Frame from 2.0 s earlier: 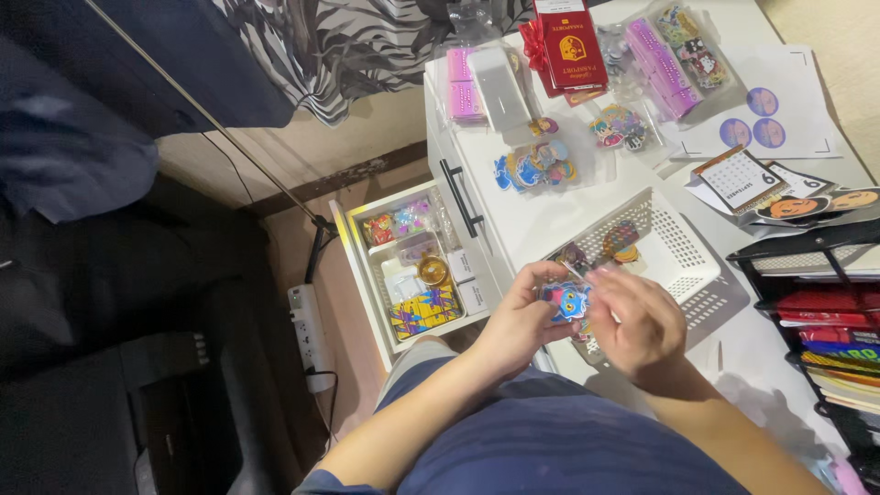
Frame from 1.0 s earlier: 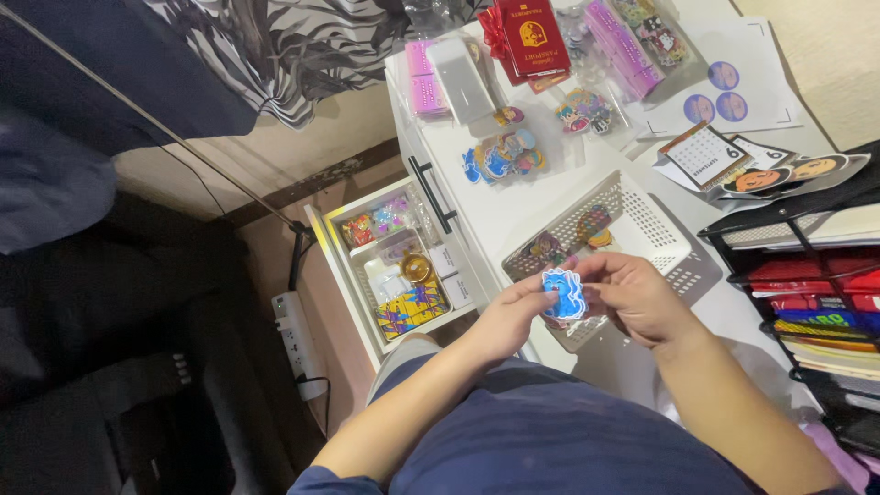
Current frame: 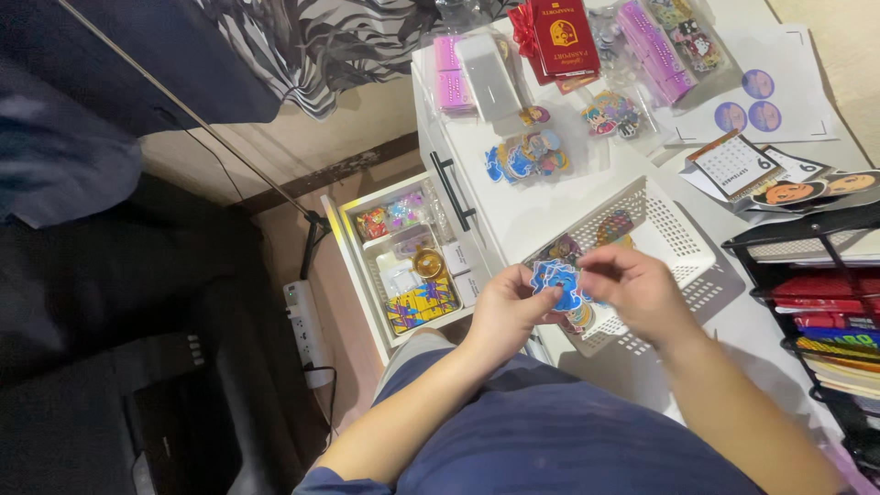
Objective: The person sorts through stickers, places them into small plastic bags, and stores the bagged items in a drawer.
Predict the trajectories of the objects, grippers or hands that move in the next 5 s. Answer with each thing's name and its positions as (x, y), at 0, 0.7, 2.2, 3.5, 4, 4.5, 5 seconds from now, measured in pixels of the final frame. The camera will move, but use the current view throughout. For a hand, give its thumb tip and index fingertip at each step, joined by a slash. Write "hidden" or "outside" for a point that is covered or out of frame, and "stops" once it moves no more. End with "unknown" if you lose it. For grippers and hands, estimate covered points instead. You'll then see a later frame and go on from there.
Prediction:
bunch of blue character stickers: (557, 286) (534, 277) (422, 206) (463, 176) (474, 223) (530, 158) (511, 145)
small clear plastic bag: hidden hidden (495, 105) (479, 207) (498, 211) (458, 198) (478, 224)
left hand: (561, 289)/(548, 290) (527, 286)/(525, 269) (426, 220)/(410, 191) (472, 179)/(477, 182) (482, 233)/(490, 231) (462, 221)/(447, 233) (480, 245)/(463, 244)
right hand: (578, 281)/(579, 262) (553, 285)/(568, 251) (500, 125)/(492, 115) (452, 243)/(459, 237) (489, 224)/(484, 202) (552, 164)/(561, 141) (538, 152)/(549, 127)

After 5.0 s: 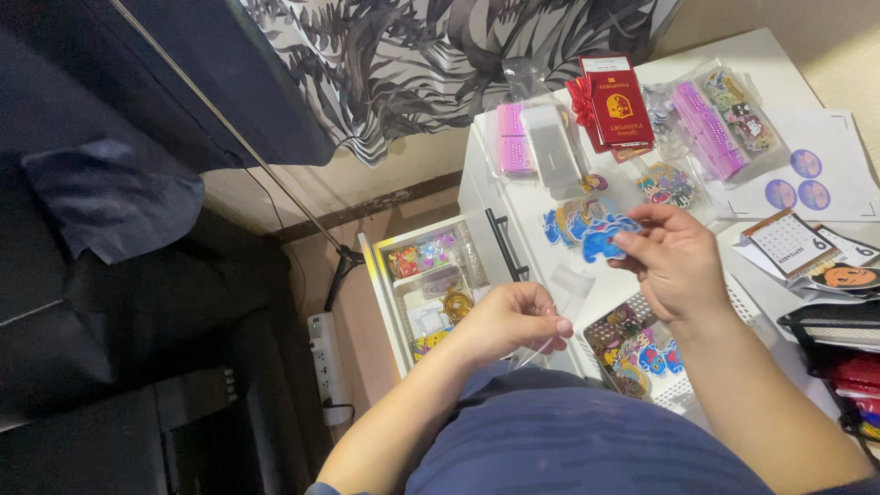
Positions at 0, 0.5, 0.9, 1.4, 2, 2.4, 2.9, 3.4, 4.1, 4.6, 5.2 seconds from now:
bunch of blue character stickers: (608, 237) (584, 308) (582, 317) (541, 322) (591, 304) (600, 241) (613, 273) stops
bunch of blue stickers with hearts: (674, 357) (674, 357) (674, 357) (674, 357) (674, 357) (674, 357) (681, 357) (659, 359) (565, 289) (564, 299) (560, 299)
small clear plastic bag: (561, 302) (570, 311) (580, 319) (549, 319) (597, 287) (621, 227) (617, 266) stops
left hand: (567, 326)/(548, 322) (560, 325)/(547, 326) (566, 327)/(550, 328) (554, 313)/(544, 312) (524, 277)/(517, 261) (512, 295)/(508, 279) (518, 303)/(514, 292) (522, 308)/(518, 292) (560, 302)/(554, 274) (549, 293)/(557, 288) (546, 298)/(553, 290)
right hand: (620, 237)/(632, 214) (590, 297)/(587, 281) (596, 311)/(584, 301) (573, 304)/(563, 311) (621, 270)/(619, 263) (654, 222)/(663, 204) (690, 369)/(670, 343) (687, 371)/(678, 353) (575, 297)/(579, 270) (574, 298)/(572, 274) (577, 310)/(578, 316)

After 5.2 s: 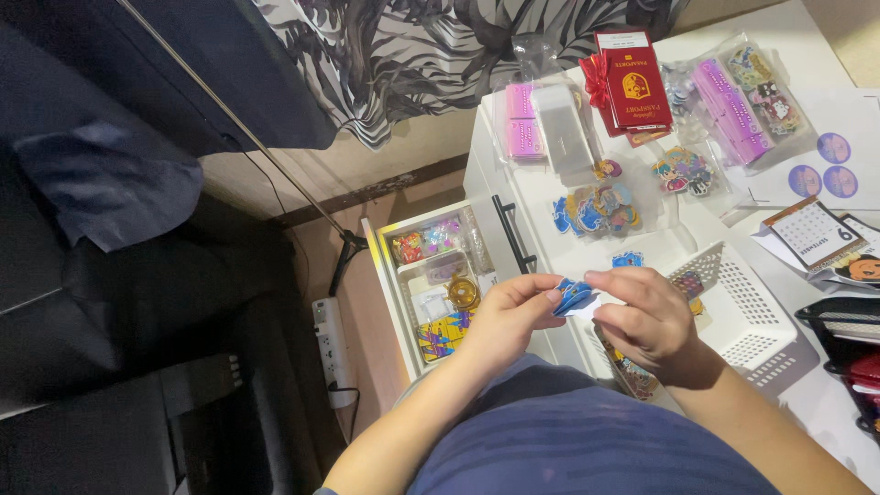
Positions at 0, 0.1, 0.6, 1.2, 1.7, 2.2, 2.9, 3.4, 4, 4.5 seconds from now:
bunch of blue stickers with hearts: (575, 296) (574, 295) (544, 286) (497, 282) (501, 273) (564, 233) (570, 256) (530, 248) (500, 238) (467, 242)
small clear plastic bag: hidden hidden hidden hidden (565, 158) (593, 191) (584, 226) (556, 229) (517, 205) (479, 223)
small clear plastic bag: hidden hidden hidden hidden hidden hidden hidden (581, 216) (577, 202) (568, 155)
left hand: (558, 292)/(566, 284) (559, 293)/(566, 285) (537, 300)/(531, 270) (499, 292)/(499, 276) (496, 281)/(502, 268) (556, 229)/(564, 231) (564, 251)/(568, 251) (535, 237)/(529, 243) (496, 220)/(505, 235) (475, 235)/(481, 241)
right hand: (593, 307)/(594, 314) (591, 308)/(594, 314) (577, 244)/(577, 229) (564, 182)/(557, 175) (567, 173)/(570, 168) (614, 165)/(615, 167) (580, 255)/(586, 197) (589, 219)/(588, 215) (571, 228)/(573, 202) (573, 134)/(596, 109)

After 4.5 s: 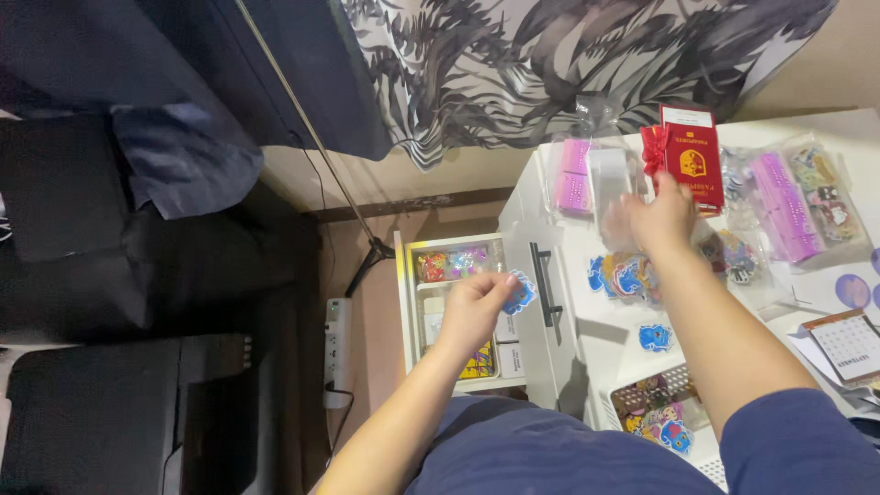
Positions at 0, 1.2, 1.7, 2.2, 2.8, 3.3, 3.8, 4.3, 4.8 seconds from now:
bunch of blue stickers with hearts: (517, 292) (608, 310) (634, 323) (634, 350) (629, 414) (656, 444) (633, 431) (628, 458) (682, 404)
small clear plastic bag: (523, 268) (598, 295) (605, 320) (607, 361) (614, 422) (648, 448) (633, 429) (641, 454) (691, 402)
left hand: (517, 279)/(521, 285) (569, 325)/(571, 325) (585, 345)/(572, 353) (596, 366)/(580, 371) (610, 436)/(602, 420) (645, 465)/(620, 445) (635, 447)/(614, 437) (646, 461)/(632, 447) (615, 404)/(596, 360)
right hand: (628, 198)/(655, 179) (624, 303)/(631, 288) (654, 310)/(664, 295) (649, 346)/(661, 331) (644, 410)/(648, 399) (668, 447)/(667, 427) (648, 424)/(651, 404) (649, 448)/(653, 437) (700, 419)/(707, 410)

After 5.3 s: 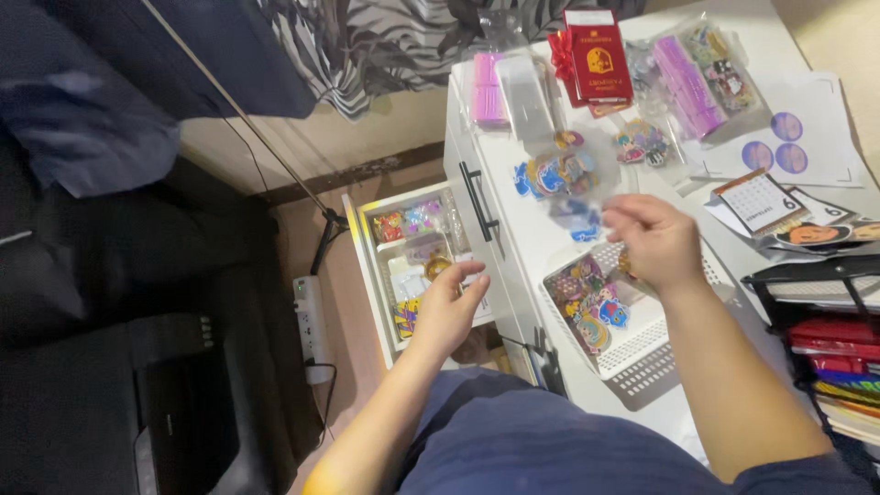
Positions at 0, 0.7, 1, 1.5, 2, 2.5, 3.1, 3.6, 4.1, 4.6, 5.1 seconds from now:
bunch of blue stickers with hearts: (575, 214) (542, 282) (544, 271) (601, 220) (581, 222) (562, 265) (572, 237) (618, 205) stops
small stack of blue stickers with hearts: (613, 313) (613, 313) (613, 313) (613, 313) (613, 313) (613, 313) (613, 313) (613, 313) (608, 313) (601, 293) (531, 244)
small clear plastic bag: (583, 210) (555, 277) (557, 263) (615, 208) (594, 216) (575, 258) (585, 233) (627, 196) stops
left hand: (486, 279)/(483, 267) (534, 288)/(530, 272) (528, 277)/(518, 258) (479, 285)/(475, 274) (487, 288)/(481, 274) (538, 272)/(533, 272) (473, 275)/(462, 257) (477, 281)/(473, 270) (504, 278)/(499, 264) (547, 280)/(540, 252) (523, 249)/(510, 218)
right hand: (607, 213)/(611, 206) (568, 284)/(565, 270) (581, 261)/(583, 252) (631, 213)/(633, 197) (608, 219)/(617, 212) (594, 248)/(603, 243) (602, 234)/(599, 225) (648, 210)/(669, 187) (609, 333)/(623, 309) (595, 310)/(596, 287) (540, 247)/(543, 226)

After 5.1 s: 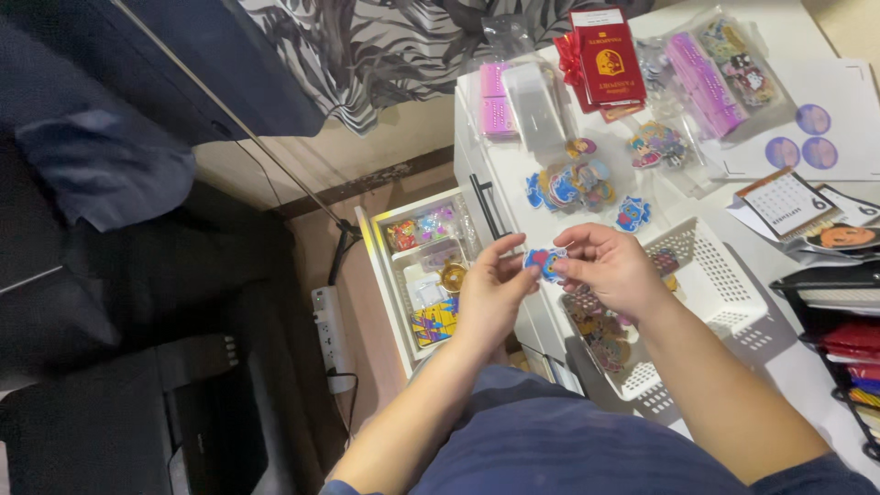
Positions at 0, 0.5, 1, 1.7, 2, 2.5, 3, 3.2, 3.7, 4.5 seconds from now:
small stack of blue stickers with hearts: (546, 263) (549, 242) (474, 234) (488, 224) (517, 220) (555, 256) (516, 248) (515, 246) (532, 214) (531, 235)
small clear plastic bag: hidden hidden hidden (572, 129) (523, 197) (570, 227) (519, 210) (509, 207) (527, 212) (530, 240)
small clear plastic bag: hidden hidden hidden hidden hidden (591, 218) (665, 178) (628, 173) hidden hidden
left hand: (537, 270)/(522, 237) (542, 242)/(530, 232) (469, 238)/(465, 227) (474, 235)/(485, 225) (496, 195)/(528, 215) (560, 250)/(555, 247) (511, 233)/(514, 238) (500, 229)/(511, 234) (504, 230)/(504, 230) (519, 250)/(512, 256)
right hand: (555, 265)/(557, 243) (552, 245)/(555, 234) (543, 158)/(542, 159) (588, 122)/(591, 114) (532, 220)/(529, 214) (571, 240)/(578, 226) (661, 192)/(679, 176) (617, 187)/(644, 157) (546, 218)/(550, 198) (550, 232)/(543, 216)

